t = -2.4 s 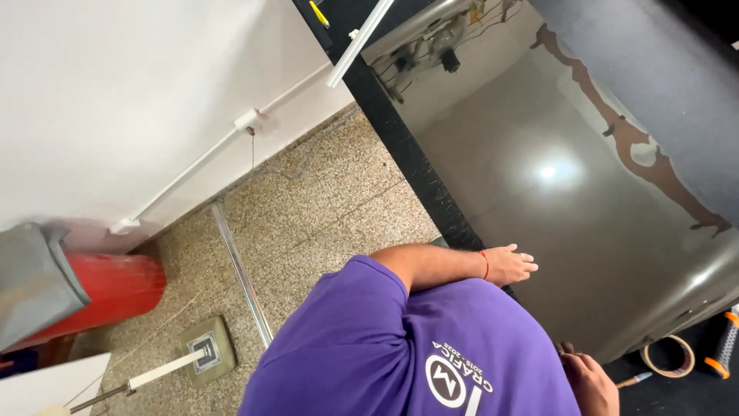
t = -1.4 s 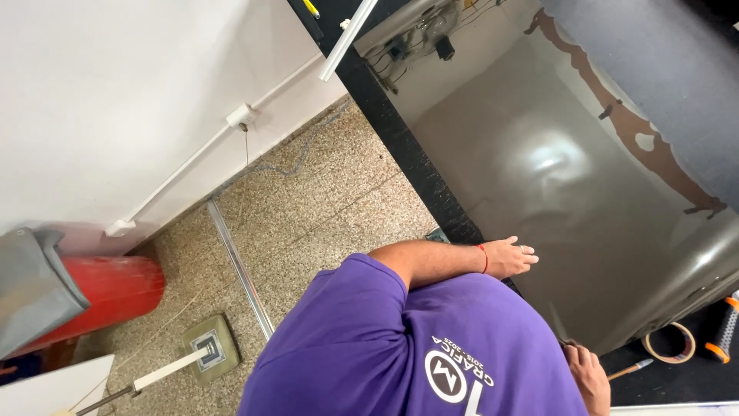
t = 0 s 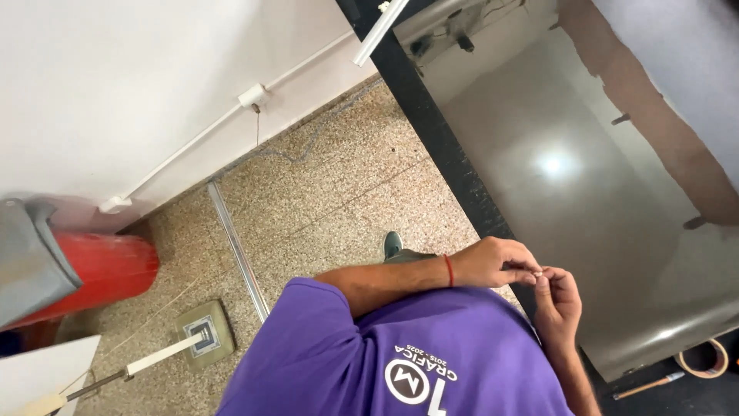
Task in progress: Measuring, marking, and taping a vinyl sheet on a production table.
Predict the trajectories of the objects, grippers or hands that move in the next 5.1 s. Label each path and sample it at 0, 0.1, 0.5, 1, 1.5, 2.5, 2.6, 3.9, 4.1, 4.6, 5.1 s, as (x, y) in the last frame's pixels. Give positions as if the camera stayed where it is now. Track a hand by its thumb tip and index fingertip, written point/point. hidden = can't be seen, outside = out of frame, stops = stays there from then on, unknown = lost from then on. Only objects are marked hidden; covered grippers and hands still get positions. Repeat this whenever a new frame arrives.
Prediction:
left hand: (535, 281)/(539, 274) (503, 264)/(510, 257) (389, 197)/(388, 196) (324, 131)/(329, 130) (289, 44)/(298, 37) outside outside outside outside (291, 12)/(286, 31) (386, 133)/(372, 138)
right hand: (543, 278)/(541, 278) (516, 258)/(514, 260) (402, 198)/(402, 195) (341, 134)/(341, 137) (309, 61)/(313, 66) outside/(277, 0) outside outside outside (295, 32)/(296, 23) (387, 135)/(380, 143)

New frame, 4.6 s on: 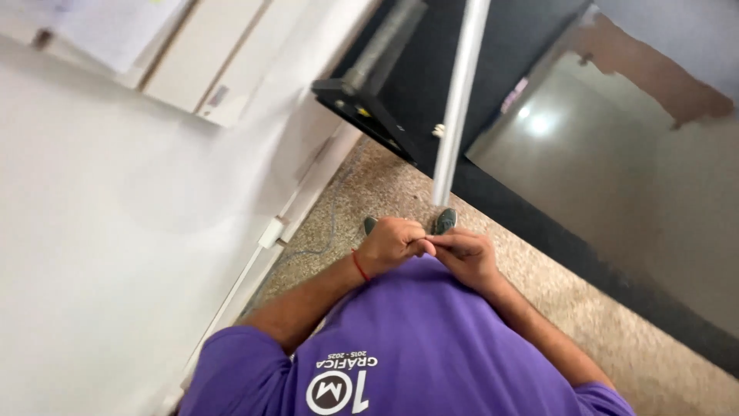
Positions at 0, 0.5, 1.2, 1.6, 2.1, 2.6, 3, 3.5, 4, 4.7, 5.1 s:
small piece of masking tape: hidden hidden outside outside outside outside outside outside outside outside (566, 356)
left hand: (437, 245)/(418, 251) (600, 325)/(569, 322) outside outside/(734, 296) outside outside outside outside outside outside (559, 345)/(546, 344)
right hand: (430, 248)/(428, 239) (623, 340)/(607, 342) outside outside outside outside outside outside outside outside (567, 354)/(567, 351)

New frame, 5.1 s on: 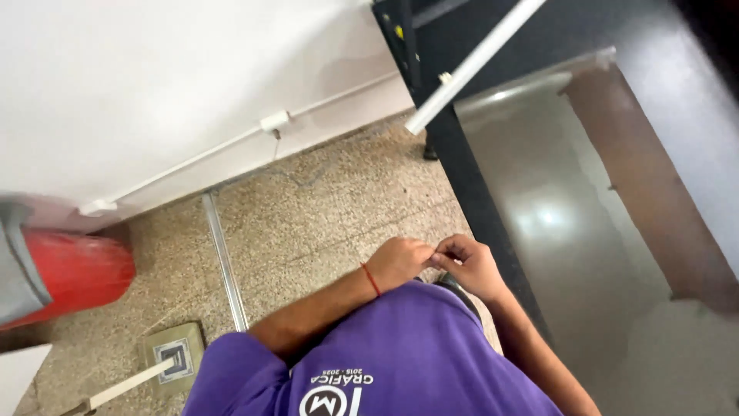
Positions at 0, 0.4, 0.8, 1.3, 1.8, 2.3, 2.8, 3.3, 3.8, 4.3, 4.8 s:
yellow highlighter: (400, 32) (400, 32) (400, 32) outside outside (442, 56) (448, 61) (420, 19) (447, 0) outside outside
yellow highlighter cap: (398, 29) (398, 29) (398, 29) outside outside hidden hidden hidden (434, 8) outside outside
crumpled wad of masking tape: (445, 77) (445, 77) (445, 77) (445, 77) (444, 80) (443, 83) (440, 80) (413, 64) (385, 47) hidden hidden
left hand: (436, 261)/(426, 260) (362, 183)/(360, 183) (322, 89)/(325, 83) (310, 7)/(307, 32) outside (378, 27)/(375, 33) (417, 52)/(422, 61) (409, 46)/(418, 58) (387, 40)/(392, 48) outside outside
right hand: (436, 256)/(438, 255) (372, 176)/(369, 179) (424, 70)/(428, 63) (475, 32)/(483, 21) outside (439, 84)/(447, 76) (439, 79)/(443, 78) (408, 38)/(414, 35) (472, 19)/(463, 20) outside outside

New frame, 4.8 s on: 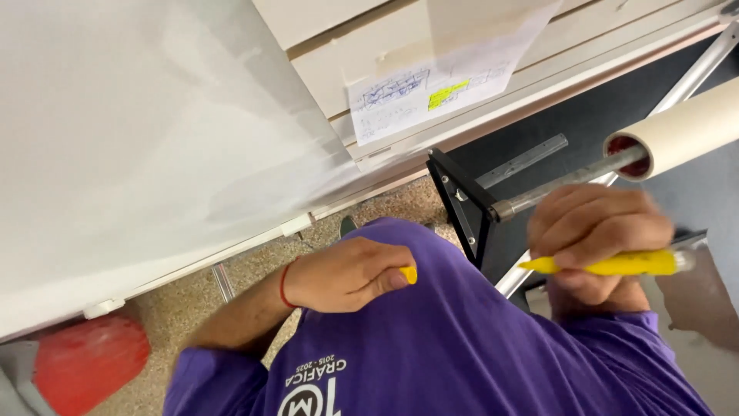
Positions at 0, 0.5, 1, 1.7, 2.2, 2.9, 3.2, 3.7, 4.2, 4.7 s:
yellow highlighter: (606, 263) (558, 119) (498, 127) (495, 119) (500, 117) (505, 117) (508, 116) (512, 114) (507, 117) (501, 118)
left hand: (404, 281)/(402, 283) (433, 114)/(451, 109) (410, 97)/(445, 80) stops
right hand: (555, 282)/(558, 268) (541, 130)/(499, 113) (460, 122)/(469, 104) (462, 113)/(476, 105) (463, 109)/(478, 104) (468, 109)/(483, 104) (473, 107)/(487, 101) (477, 102)/(495, 98) (469, 109)/(484, 103) (460, 115)/(476, 104)

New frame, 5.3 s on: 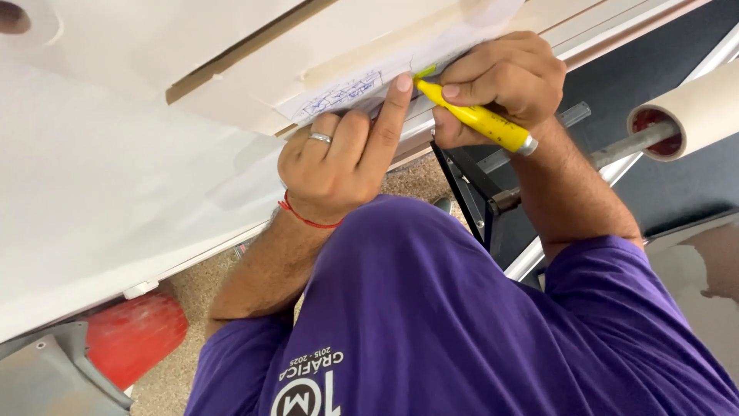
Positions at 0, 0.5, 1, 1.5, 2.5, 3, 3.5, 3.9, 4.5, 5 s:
yellow highlighter: (476, 117) (546, 115) (500, 230) (473, 249) (525, 205) (535, 207) (535, 207) hidden hidden hidden
yellow highlighter cap: hidden hidden (409, 208) (423, 232) (532, 189) (543, 191) (543, 191) hidden hidden hidden
left hand: (369, 100)/(405, 77) (420, 119)/(406, 84) (431, 221)/(435, 188) (438, 254)/(426, 222) (449, 231)/(474, 245) (450, 319)/(477, 320) outside outside outside outside
right hand: (434, 108)/(452, 94) (496, 110)/(518, 96) (460, 242)/(471, 216) (457, 256)/(450, 233) (503, 216)/(519, 197) (424, 326)/(439, 325) outside outside outside outside

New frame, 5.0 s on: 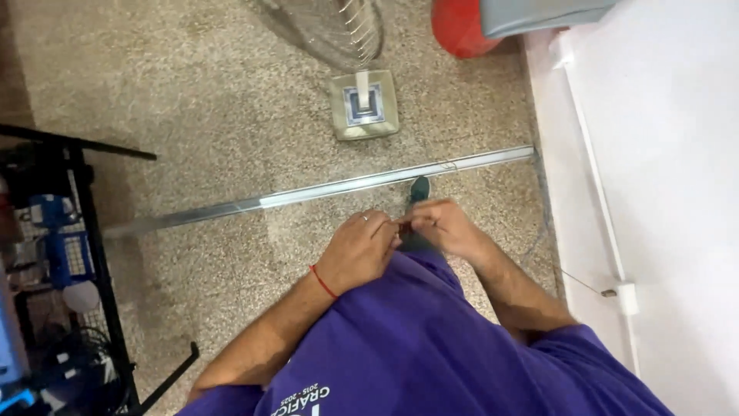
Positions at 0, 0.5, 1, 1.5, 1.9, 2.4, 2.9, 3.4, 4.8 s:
gray tarp cover: (543, 14) (543, 14) outside outside outside outside outside outside hidden
left hand: (401, 237)/(392, 234) (494, 99)/(477, 114) (477, 87)/(468, 96) outside (487, 26)/(488, 17) (386, 206)/(383, 207) (375, 290)/(367, 297) outside outside
right hand: (405, 217)/(411, 233) (506, 38)/(506, 49) (520, 20)/(524, 26) outside outside outside/(562, 5) (468, 187)/(473, 192) (348, 222)/(363, 219) outside

